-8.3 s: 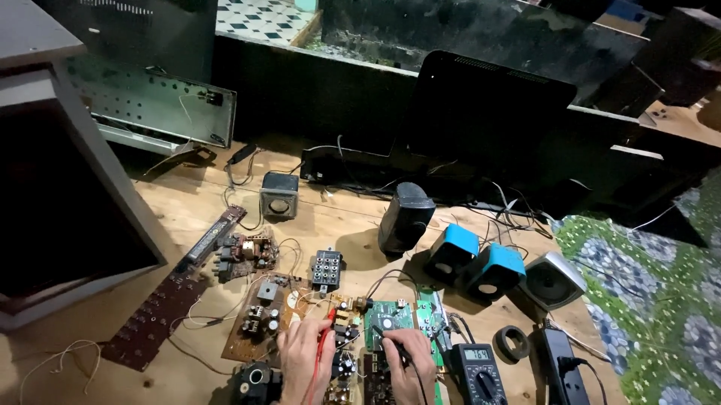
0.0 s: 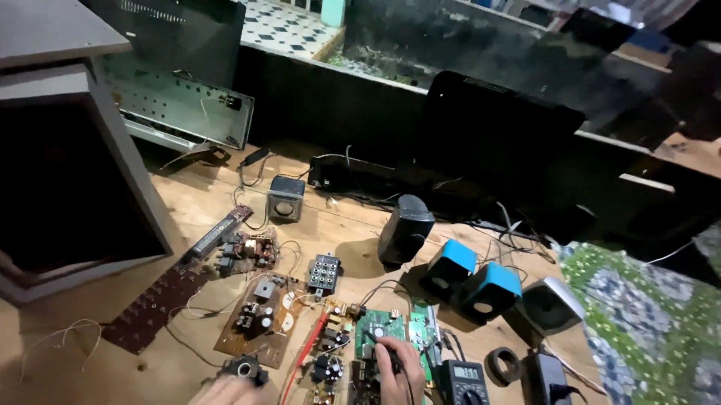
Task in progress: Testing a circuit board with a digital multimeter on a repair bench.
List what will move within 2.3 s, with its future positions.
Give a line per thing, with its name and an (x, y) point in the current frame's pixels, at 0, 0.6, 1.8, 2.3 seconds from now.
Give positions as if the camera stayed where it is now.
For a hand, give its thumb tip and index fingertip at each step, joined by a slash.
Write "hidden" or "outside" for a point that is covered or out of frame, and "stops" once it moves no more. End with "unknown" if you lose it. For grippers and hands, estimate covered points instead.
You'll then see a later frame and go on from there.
left hand: (274, 404)/(270, 404) (304, 378)/(304, 364) (310, 339)/(317, 330) (307, 339)/(314, 334)

